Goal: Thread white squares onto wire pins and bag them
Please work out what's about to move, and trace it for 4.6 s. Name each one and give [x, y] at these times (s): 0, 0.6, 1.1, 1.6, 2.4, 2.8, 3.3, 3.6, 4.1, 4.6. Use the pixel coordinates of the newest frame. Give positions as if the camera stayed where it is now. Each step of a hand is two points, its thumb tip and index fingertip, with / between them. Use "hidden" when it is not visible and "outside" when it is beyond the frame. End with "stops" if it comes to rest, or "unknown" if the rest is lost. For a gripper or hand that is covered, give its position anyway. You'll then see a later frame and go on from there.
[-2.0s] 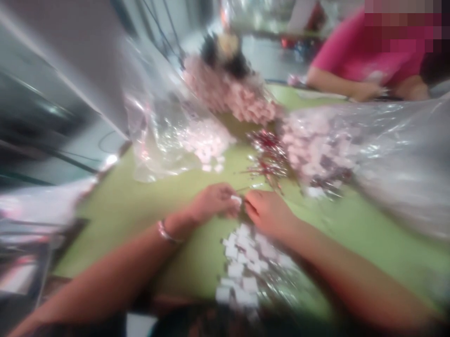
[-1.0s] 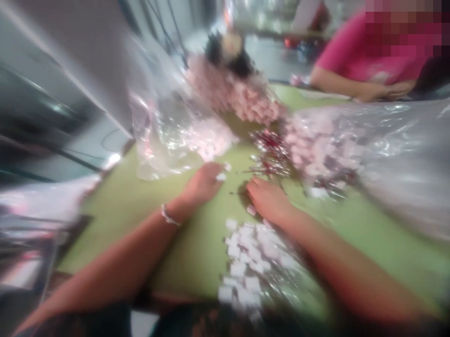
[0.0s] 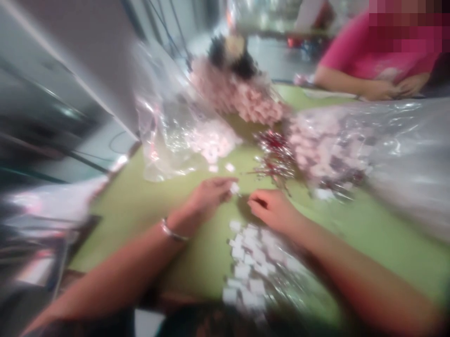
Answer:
white square: [234, 188] [247, 199] [240, 213] [240, 213] [240, 213] hidden hidden hidden hidden hidden
white square: [230, 168] [230, 168] [230, 168] [229, 178] [229, 184] [238, 191] [246, 196] [249, 200] [248, 198] [254, 201]
wire pin: hidden hidden [263, 174] [250, 166] [254, 217] [251, 196] [254, 196] [255, 199] [255, 196] hidden
left hand: [234, 183]/[238, 181] [246, 197]/[242, 197] [231, 179]/[232, 180] [227, 179]/[232, 181] [231, 187]/[232, 182] [241, 187]/[241, 186] [247, 196]/[245, 195] [248, 200]/[249, 200] [249, 194]/[246, 196] [254, 205]/[256, 206]
right hand: [251, 203]/[252, 210] [253, 203]/[253, 209] [267, 173]/[266, 178] [254, 166]/[251, 169] [259, 221]/[261, 227] [259, 198]/[257, 203] [257, 199]/[258, 205] [257, 203]/[258, 209] [258, 196]/[259, 204] [268, 185]/[269, 190]

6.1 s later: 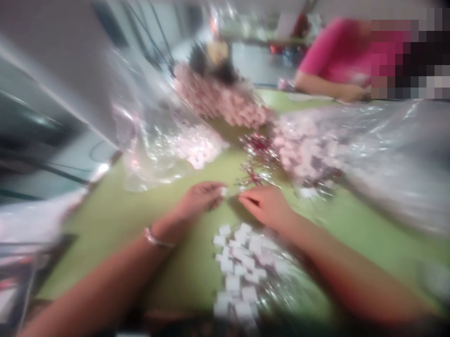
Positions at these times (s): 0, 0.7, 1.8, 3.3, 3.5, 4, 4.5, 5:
white square: [223, 192] [232, 204] hidden hidden hidden hidden hidden hidden
white square: hidden hidden [200, 165] [234, 193] [233, 193] [236, 196] [237, 204] [234, 214]
wire pin: [237, 196] [238, 205] hidden hidden hidden hidden hidden hidden
wire pin: hidden hidden [249, 183] [244, 191] [244, 194] [246, 192] [245, 205] hidden
left hand: [226, 192]/[227, 189] [232, 201]/[233, 200] [198, 161]/[198, 162] [234, 191]/[237, 191] [234, 192]/[235, 190] [236, 196]/[235, 194] [237, 201]/[235, 198] [220, 171]/[222, 167]
right hand: [242, 198]/[242, 207] [240, 212]/[245, 218] [254, 180]/[255, 182] [251, 196]/[250, 202] [248, 199]/[249, 206] [250, 194]/[254, 204] [244, 209]/[248, 216] [250, 180]/[250, 184]

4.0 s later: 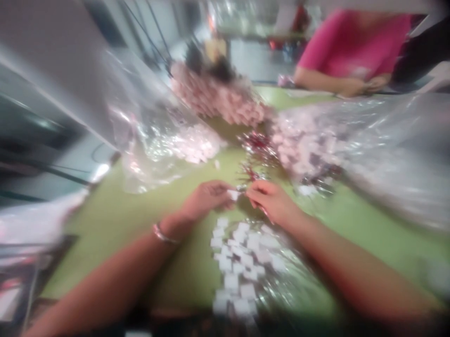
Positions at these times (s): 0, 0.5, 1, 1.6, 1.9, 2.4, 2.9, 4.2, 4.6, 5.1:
white square: [233, 195] [236, 203] [232, 213] [232, 213] [232, 213] [232, 213] hidden hidden hidden hidden
white square: hidden hidden [220, 170] [226, 186] [226, 185] [235, 200] [238, 224] hidden hidden hidden
white square: hidden hidden hidden hidden hidden hidden hidden [222, 175] [228, 181] [232, 186]
wire pin: [244, 191] [243, 203] hidden hidden hidden hidden hidden hidden hidden hidden
wire pin: hidden hidden [245, 181] [239, 187] [241, 187] [241, 198] hidden hidden hidden hidden
left hand: [233, 195]/[233, 192] [235, 200]/[233, 197] [218, 170]/[221, 166] [225, 184]/[228, 180] [225, 182]/[228, 180] [233, 200]/[236, 198] [239, 219]/[241, 223] [221, 176]/[220, 173] [229, 182]/[228, 179] [230, 186]/[231, 182]
right hand: [247, 193]/[252, 203] [242, 208]/[246, 215] [249, 179]/[248, 182] [245, 188]/[243, 192] [247, 189]/[244, 193] [244, 199]/[245, 204] [252, 176]/[250, 176] [248, 182]/[245, 184] [244, 188]/[247, 198] [243, 194]/[245, 202]

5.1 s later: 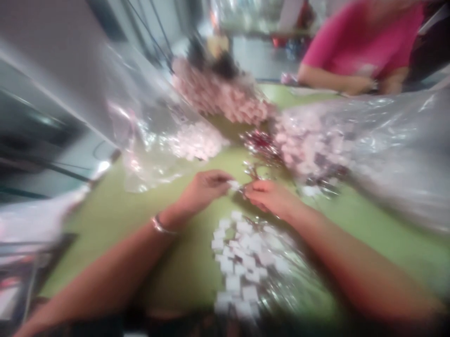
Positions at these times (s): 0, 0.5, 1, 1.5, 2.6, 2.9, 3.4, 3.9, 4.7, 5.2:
white square: hidden hidden hidden [218, 168] [234, 183] [236, 185] [238, 197] [230, 203] stops
white square: hidden hidden hidden hidden hidden hidden hidden hidden [201, 164] [233, 184]
wire pin: hidden hidden [248, 184] [254, 180] [246, 186] [246, 188] [244, 197] hidden hidden hidden
wire pin: hidden hidden hidden hidden hidden hidden hidden [255, 178] [261, 181] [247, 186]
left hand: [232, 186]/[233, 182] [236, 187]/[237, 186] [202, 164]/[205, 162] [215, 167]/[219, 159] [233, 182]/[236, 178] [234, 184]/[237, 181] [237, 196]/[238, 195] [197, 161]/[198, 162] [202, 167]/[203, 162] [234, 183]/[236, 181]
right hand: [246, 194]/[248, 202] [243, 192]/[245, 201] [255, 189]/[255, 197] [262, 175]/[263, 178] [252, 189]/[251, 193] [251, 192]/[252, 198] [246, 199]/[248, 206] [258, 179]/[259, 185] [268, 187]/[270, 191] [256, 190]/[256, 194]

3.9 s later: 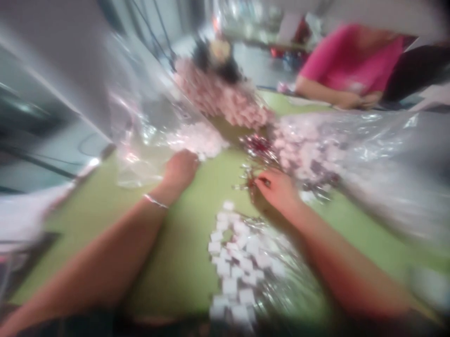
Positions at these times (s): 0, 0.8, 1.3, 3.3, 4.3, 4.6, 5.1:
white square: hidden [199, 164] [232, 186] [232, 211] hidden hidden hidden
wire pin: [253, 181] [258, 184] [246, 189] hidden hidden hidden hidden
left hand: [196, 161]/[196, 162] [201, 167]/[202, 163] [233, 185]/[235, 182] [230, 188]/[223, 196] [232, 188]/[233, 181] [233, 194]/[236, 179] [231, 192]/[233, 181]
right hand: [257, 182]/[256, 187] [265, 190]/[267, 194] [254, 192]/[254, 196] [253, 180]/[252, 185] [248, 189]/[247, 193] [250, 190]/[247, 194] [250, 192]/[246, 196]

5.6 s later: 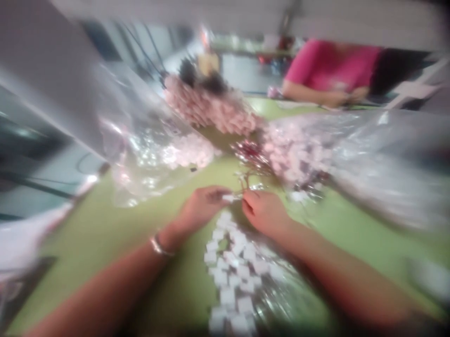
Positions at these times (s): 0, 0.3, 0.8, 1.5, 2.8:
pile of white squares on wire pins: [236, 274] [236, 274] [236, 274] [241, 276] [281, 255]
left hand: [231, 202]/[230, 195] [233, 204]/[232, 197] [232, 201]/[235, 197] outside/[245, 263] [268, 253]/[263, 226]
right hand: [245, 200]/[247, 205] [244, 201]/[245, 206] [236, 202]/[239, 207] [259, 309]/[241, 239] [299, 281]/[277, 242]

